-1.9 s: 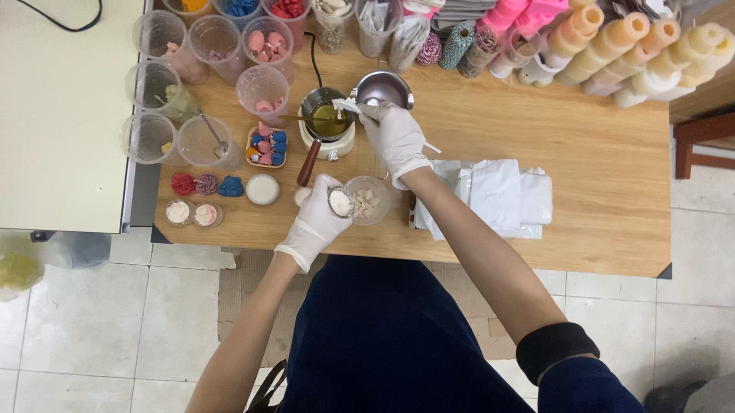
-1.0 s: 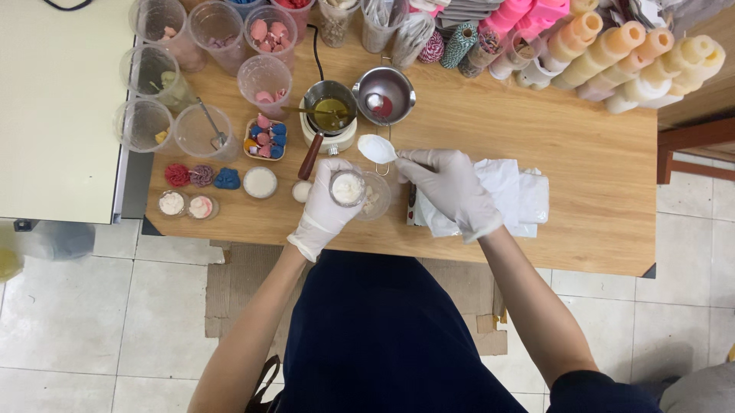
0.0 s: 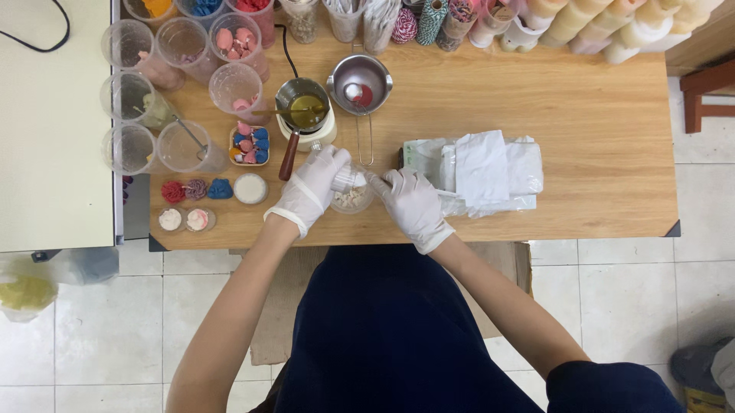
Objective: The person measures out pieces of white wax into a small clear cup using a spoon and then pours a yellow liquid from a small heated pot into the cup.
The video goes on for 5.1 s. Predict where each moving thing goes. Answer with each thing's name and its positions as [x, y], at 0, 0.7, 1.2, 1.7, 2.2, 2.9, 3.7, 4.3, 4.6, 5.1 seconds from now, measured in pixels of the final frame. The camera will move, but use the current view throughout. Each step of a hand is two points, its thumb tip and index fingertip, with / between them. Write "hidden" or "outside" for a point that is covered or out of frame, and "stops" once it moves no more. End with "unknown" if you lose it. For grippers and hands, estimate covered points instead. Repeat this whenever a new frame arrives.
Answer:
white plastic spoon: [370, 180] [380, 177] [388, 184] [380, 183] [375, 180] [374, 185] [377, 166] stops
small glass jar of scraped white wax: [342, 179] [343, 178] [339, 177] [340, 177] [339, 177] [328, 174] [361, 186] [402, 198] [378, 194] [339, 185]
white paper tissue: [481, 168] [481, 168] [481, 168] [481, 168] [481, 168] [481, 168] [505, 178] [442, 171] [371, 236] [363, 206]
left hand: [334, 184]/[343, 166] [333, 180]/[346, 162] [326, 183]/[341, 160] [331, 180]/[341, 161] [330, 183]/[339, 165] [336, 181]/[325, 156] [384, 205]/[374, 155] [410, 218]/[396, 177] [389, 200]/[379, 171] [397, 206]/[370, 170]
right hand: [381, 185]/[368, 170] [392, 185]/[377, 169] [400, 191]/[399, 189] [397, 187]/[398, 187] [383, 181]/[393, 186] [394, 191]/[393, 192] [501, 176]/[537, 155] [438, 196]/[431, 162] [401, 267]/[362, 249] [403, 226]/[369, 197]

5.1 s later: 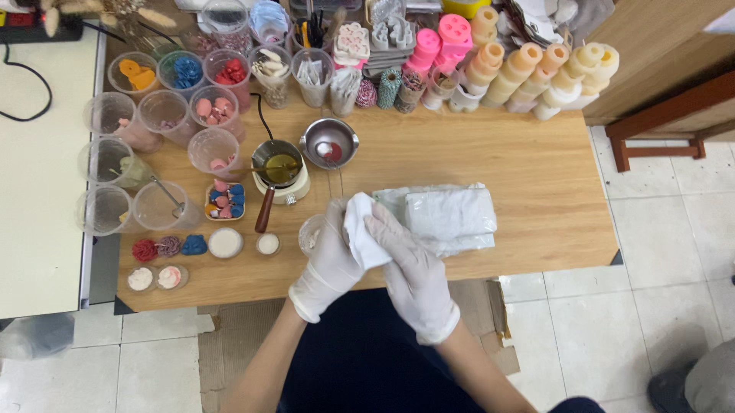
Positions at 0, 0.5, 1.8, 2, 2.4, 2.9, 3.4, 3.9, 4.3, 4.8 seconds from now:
small glass jar of scraped white wax: [334, 219] [301, 207] [260, 210] stops
white paper tissue: [363, 229] [472, 198] [378, 263] [368, 271] [349, 255] [333, 281] [375, 286] [405, 285] [383, 269] [451, 209]
left hand: [384, 241]/[365, 207] [325, 222]/[301, 187] [281, 266]/[254, 252] [284, 271]/[262, 257] [279, 270]/[257, 253] [276, 268]/[257, 254] [287, 268]/[274, 253] [307, 250]/[299, 228] [286, 246]/[275, 229] [269, 279]/[254, 275]
right hand: [390, 256]/[366, 225] [489, 200]/[484, 193] [375, 249]/[376, 225] [367, 273]/[354, 255] [351, 269]/[342, 259] [359, 280]/[349, 277] [376, 295]/[374, 294] [409, 292]/[401, 283] [394, 283]/[387, 278] [451, 222]/[451, 210]

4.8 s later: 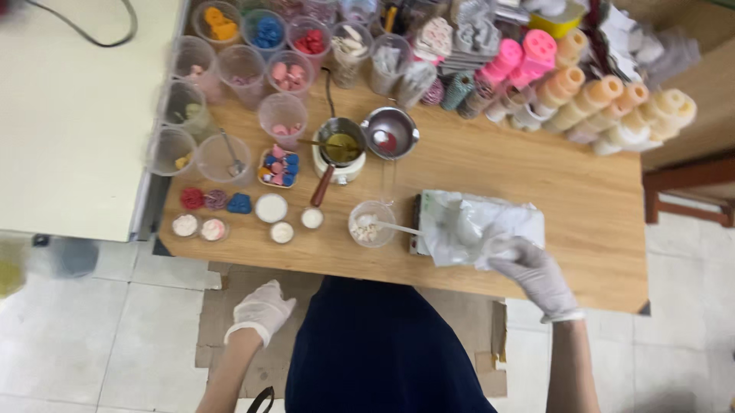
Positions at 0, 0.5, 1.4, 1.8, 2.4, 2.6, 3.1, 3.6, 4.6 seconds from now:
white plastic spoon: [394, 226] [394, 226] [394, 226] [394, 226] [394, 226] [394, 226] [394, 226] [402, 206] [416, 187]
small glass jar of scraped white wax: [281, 233] [281, 233] [247, 172] [255, 186] stops
small glass jar of pink and white wax: [214, 229] [214, 229] [214, 229] [214, 229] [222, 179] [206, 187] [244, 244] [336, 220] [411, 163]
small glass jar of smooth white wax: [311, 218] [311, 218] [311, 218] [311, 218] [321, 207] [324, 203] [272, 205] stops
white paper tissue: [496, 248] [515, 233] [480, 203] [537, 185] stops
left hand: [293, 300]/[276, 294] [297, 215]/[263, 198] [260, 193]/[233, 183] [245, 194]/[207, 165] [247, 197]/[232, 169] [236, 201]/[214, 174] [265, 257]/[247, 234] [347, 238]/[323, 215] [393, 181]/[385, 163]
right hand: [495, 261]/[494, 247] [491, 246]/[532, 225] [483, 203]/[490, 194] [405, 216]/[409, 201] [321, 211]/[330, 175] [321, 213]/[335, 186] [300, 243]/[302, 237] [420, 207]/[408, 191] [456, 188]/[453, 185]

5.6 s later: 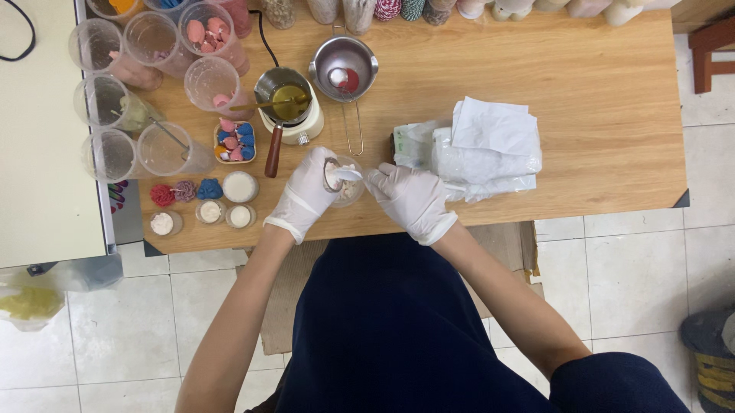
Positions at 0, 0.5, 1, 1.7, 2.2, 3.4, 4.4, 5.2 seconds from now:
right hand: [372, 180]/[380, 185] [370, 179]/[378, 179] [367, 182]/[369, 180] [362, 183]/[359, 178] [376, 184]/[359, 175] [370, 178]/[378, 178] [367, 179]/[361, 169] [371, 180]/[369, 174]

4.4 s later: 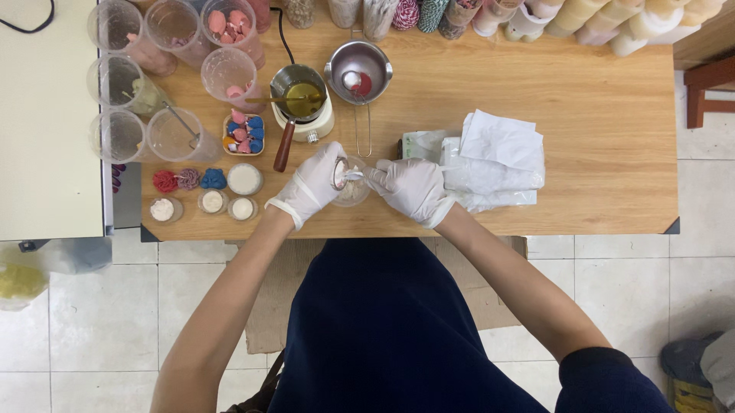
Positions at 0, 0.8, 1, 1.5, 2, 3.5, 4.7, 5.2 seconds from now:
white plastic spoon: [364, 176] [359, 177] [364, 177] [366, 171] [367, 172] [372, 161] [377, 173] [371, 176]
small glass jar of pink and white wax: [340, 173] [338, 174] [323, 163] [322, 165] [318, 167] [335, 170] [347, 175] [349, 179]
left hand: [345, 173]/[340, 157] [333, 168]/[335, 160] [327, 162]/[324, 152] [328, 180]/[320, 149] [330, 183]/[317, 153] [357, 182]/[334, 153] [358, 198]/[362, 171] [359, 201]/[361, 171]
right hand: [370, 178]/[363, 168] [373, 179]/[370, 173] [383, 175]/[368, 167] [389, 175]/[375, 162] [382, 170]/[387, 167] [382, 167]/[386, 159] [391, 173]/[402, 174] [395, 177]/[388, 172]

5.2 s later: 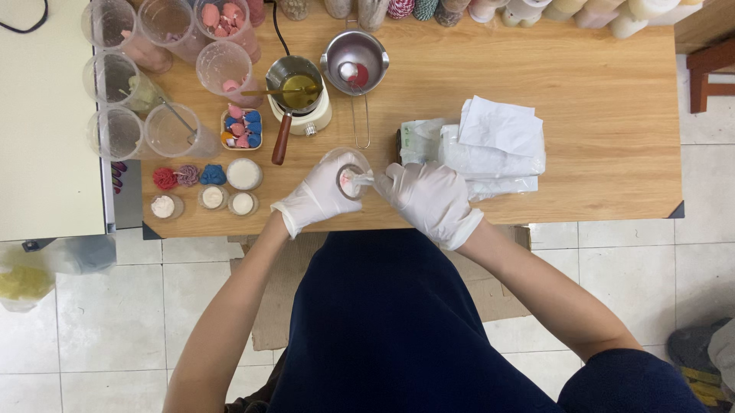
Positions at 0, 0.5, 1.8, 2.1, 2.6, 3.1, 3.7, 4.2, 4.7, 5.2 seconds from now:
white plastic spoon: [371, 179] [369, 176] [367, 174] [368, 167] [370, 164] [371, 169] [368, 175] [364, 173] [372, 175] [375, 175]
small glass jar of pink and white wax: [350, 181] [349, 183] [349, 183] [349, 179] [347, 172] [350, 177] [350, 183] [351, 177] [338, 175] [332, 175]
left hand: [360, 203]/[362, 173] [365, 190]/[353, 169] [350, 182]/[352, 170] [358, 180]/[354, 163] [363, 179]/[354, 155] [367, 177]/[356, 159] [356, 182]/[357, 167] [356, 177]/[353, 165] [336, 169]/[339, 162] [334, 174]/[334, 163]
right hand: [395, 180]/[388, 174] [376, 179]/[381, 174] [372, 179]/[366, 166] [378, 178]/[383, 177] [388, 165]/[383, 155] [381, 170]/[382, 165] [376, 177]/[370, 165] [372, 177]/[381, 171] [386, 176]/[380, 169] [382, 177]/[388, 167]

